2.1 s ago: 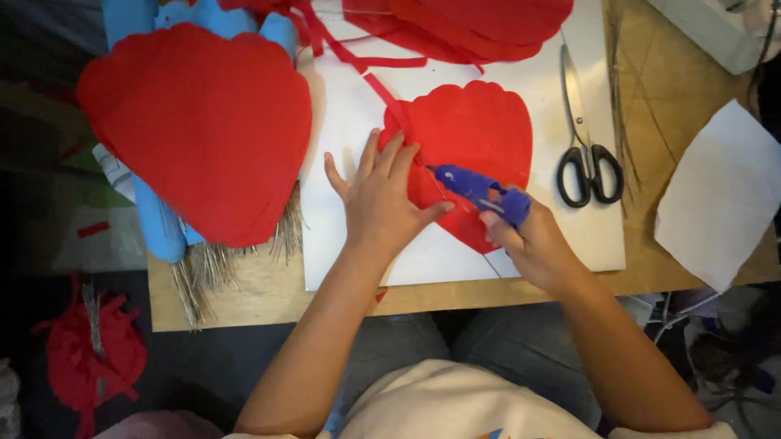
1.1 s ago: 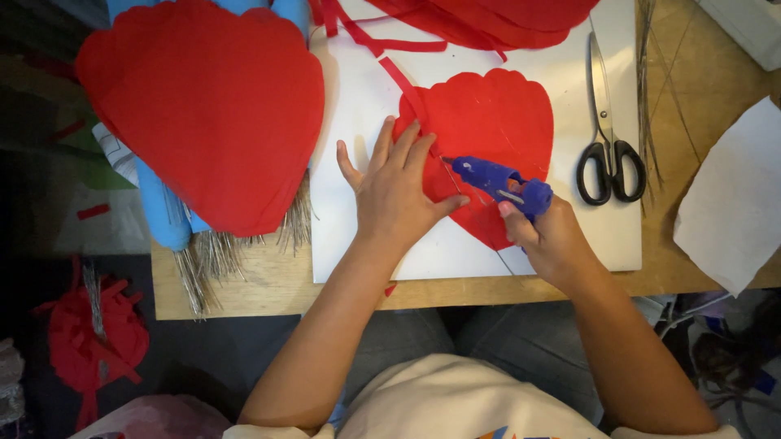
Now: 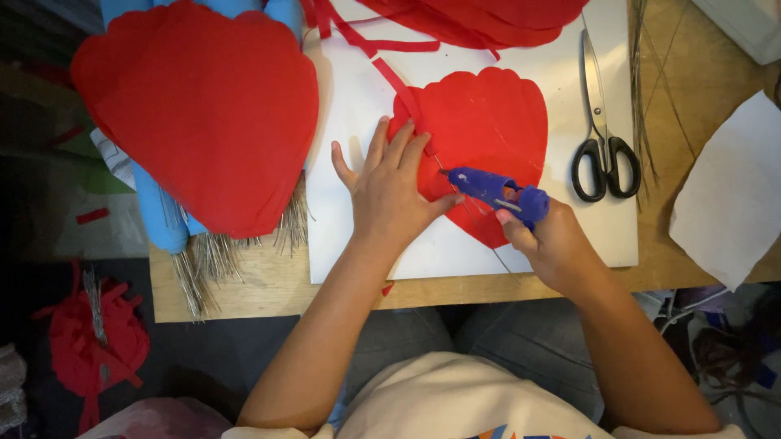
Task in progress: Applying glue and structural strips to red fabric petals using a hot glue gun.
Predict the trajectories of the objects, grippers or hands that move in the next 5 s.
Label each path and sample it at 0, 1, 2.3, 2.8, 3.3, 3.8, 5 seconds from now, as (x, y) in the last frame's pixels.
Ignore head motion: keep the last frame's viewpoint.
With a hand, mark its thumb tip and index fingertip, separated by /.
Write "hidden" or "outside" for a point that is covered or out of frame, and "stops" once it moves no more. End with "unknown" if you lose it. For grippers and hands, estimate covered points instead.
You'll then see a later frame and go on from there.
blue hot glue gun: (498, 193) (504, 193) (502, 197) (669, 185) (736, 199) (723, 216) (723, 216)
narrow red fabric strip: (402, 91) (402, 91) (402, 91) (402, 91) (410, 98) (400, 123) (442, 195)
left hand: (463, 194)/(426, 137) (464, 194)/(425, 137) (463, 193)/(425, 137) (465, 200)/(425, 142) (464, 203)/(404, 102) (460, 200)/(394, 103) (449, 197)/(422, 132)
right hand: (502, 212)/(514, 228) (504, 216)/(506, 217) (505, 226)/(517, 226) (648, 214)/(688, 198) (739, 210)/(780, 189) (419, 146)/(428, 142) (431, 228)/(437, 154)

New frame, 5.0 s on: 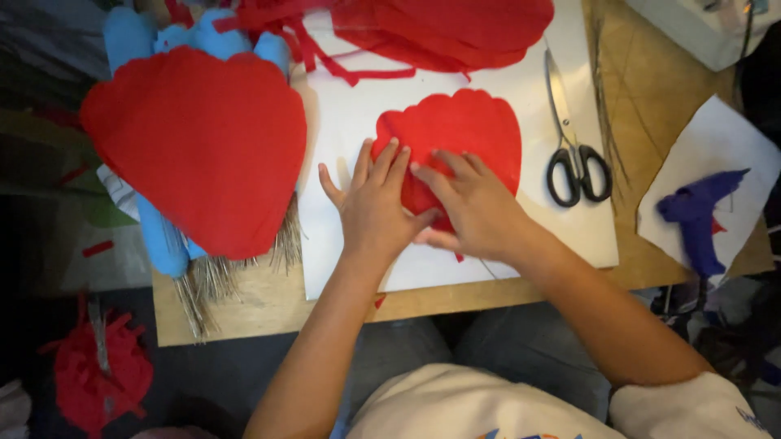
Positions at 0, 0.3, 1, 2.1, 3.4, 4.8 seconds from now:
narrow red fabric strip: (427, 207) (430, 186) stops
long translucent glue stick: hidden hidden hidden hidden (481, 307) (503, 234)
left hand: (434, 209)/(405, 151) (434, 205)/(405, 150) (434, 191)/(410, 150) (311, 71)/(329, 65) (479, 247)/(481, 253) (535, 268)/(533, 230)
right hand: (416, 238)/(418, 170) (474, 133)/(480, 122) (606, 383)/(615, 389) (579, 212)/(584, 210) (777, 250)/outside (516, 287)/(499, 296)

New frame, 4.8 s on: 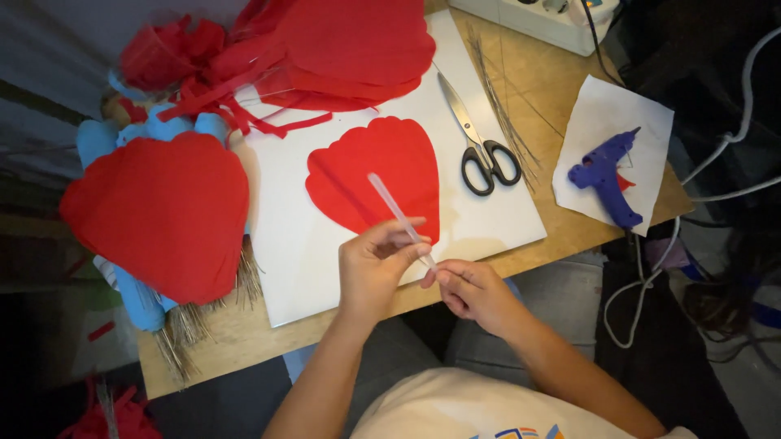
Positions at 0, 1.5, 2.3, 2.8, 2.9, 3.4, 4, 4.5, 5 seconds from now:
blue hot glue gun: (604, 172) (640, 162) (648, 182) (608, 188) (632, 190) (738, 204) (673, 194) (663, 198) (646, 212)
long translucent glue stick: (409, 228) (468, 287) (556, 134) (569, 159) (575, 163) (542, 225) (551, 323) (530, 309) (523, 293)
white paper sheet: (614, 155) (639, 143) (628, 158) (613, 162) (613, 169) (601, 167) stops
left hand: (432, 249)/(423, 218) (473, 299)/(485, 265) (557, 115)/(562, 126) (575, 141)/(577, 149) (584, 141)/(585, 154) (585, 177)/(588, 196) (538, 338)/(566, 316) (524, 322)/(547, 301) (512, 303)/(541, 288)
right hand: (440, 273)/(426, 284) (626, 203)/(659, 200) (637, 221)/(665, 214) (614, 227)/(638, 215) (634, 231)/(663, 221) (684, 252)/(713, 247) (626, 255)/(626, 238) (608, 252)/(650, 245) (601, 266)/(650, 261)

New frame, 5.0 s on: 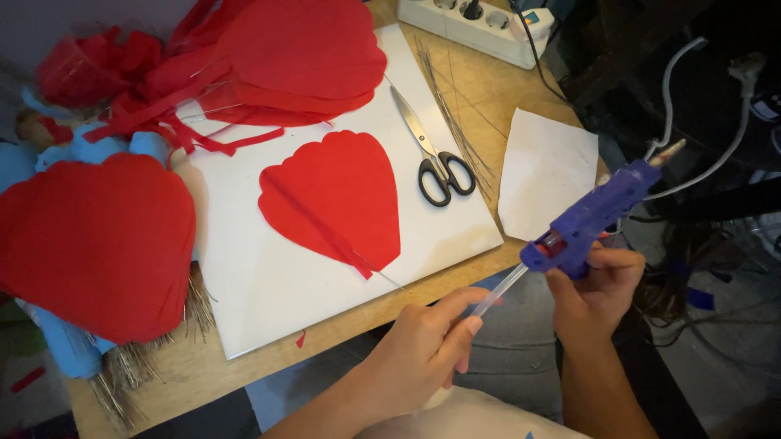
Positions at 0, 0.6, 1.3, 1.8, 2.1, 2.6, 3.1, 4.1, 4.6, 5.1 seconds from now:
blue hot glue gun: (591, 219) (544, 248) (551, 272) (538, 282) (524, 289) (526, 284) (649, 228) (590, 203) (632, 245) (558, 209)
long translucent glue stick: (482, 309) (470, 299) (467, 319) (417, 368) (434, 347) (436, 336) (519, 299) hidden hidden hidden
left hand: (471, 320)/(499, 301) (480, 301)/(498, 307) (472, 317)/(493, 328) (468, 324)/(475, 341) (488, 262)/(505, 243) (497, 247)/(496, 231) (434, 225)/(440, 229) (347, 91)/(343, 135) (309, 257)/(310, 245) (318, 244)/(324, 248)
right hand: (554, 272)/(597, 266) (532, 290)/(571, 274) (533, 307)/(568, 233) (523, 318)/(551, 258) (508, 326)/(534, 256) (513, 320)/(540, 254) (593, 278)/(663, 217) (591, 238)/(605, 204) (638, 212)/(625, 211) (569, 231)/(545, 205)

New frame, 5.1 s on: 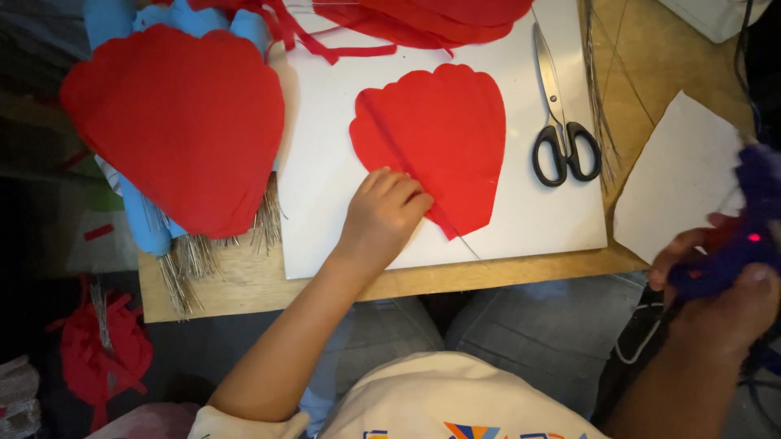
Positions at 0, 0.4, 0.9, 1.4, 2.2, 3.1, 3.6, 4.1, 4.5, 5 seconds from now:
blue hot glue gun: (744, 238) (706, 202) (677, 197) stops
narrow red fabric strip: (408, 168) (408, 168) (408, 168) (406, 165) (393, 119) stops
long translucent glue stick: hidden (584, 251) (581, 266) (592, 254) (592, 254) (592, 254) (592, 254) (592, 254) (586, 260) (581, 266)
left hand: (420, 193)/(426, 199) (384, 185)/(396, 169) (409, 201)/(403, 154) (414, 208)/(409, 165) (406, 208)/(403, 160) (432, 217)/(405, 161) (442, 219)/(408, 160) (447, 220)/(409, 160) stops
right hand: (750, 270)/(710, 224) (731, 214)/(735, 214) (677, 214)/(697, 208) (448, 236)/(450, 231) (418, 122)/(418, 125) (462, 269)/(475, 266) (469, 266)/(478, 268) (472, 265)/(479, 268) (558, 240)/(565, 238) (668, 247)/(702, 230)

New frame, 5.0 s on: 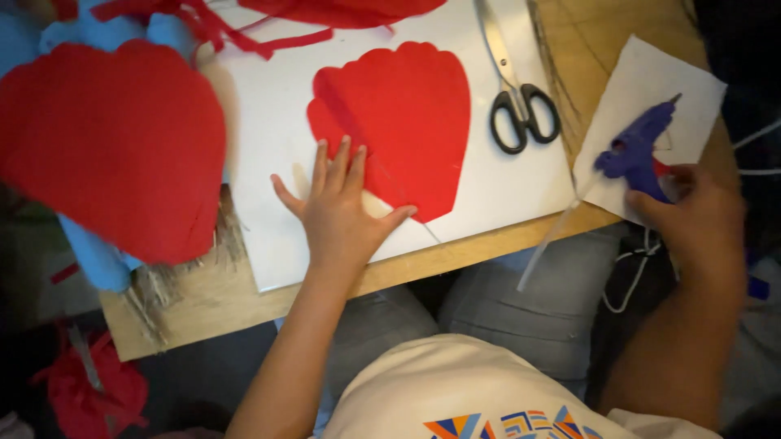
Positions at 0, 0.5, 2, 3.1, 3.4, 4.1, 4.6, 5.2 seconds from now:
blue hot glue gun: (636, 149) (639, 148) (708, 126) (528, 176) (440, 177) (429, 178) stops
long translucent glue stick: (554, 229) (569, 239) (648, 232) (680, 212) (600, 223) (569, 229) (568, 232) (566, 237)
right hand: (633, 198)/(664, 175) (636, 185)/(658, 154) (674, 168)/(715, 143) (541, 198)/(504, 206) (439, 195)/(449, 225) (425, 198)/(442, 226) (425, 199)/(437, 211) (421, 199)/(440, 213)

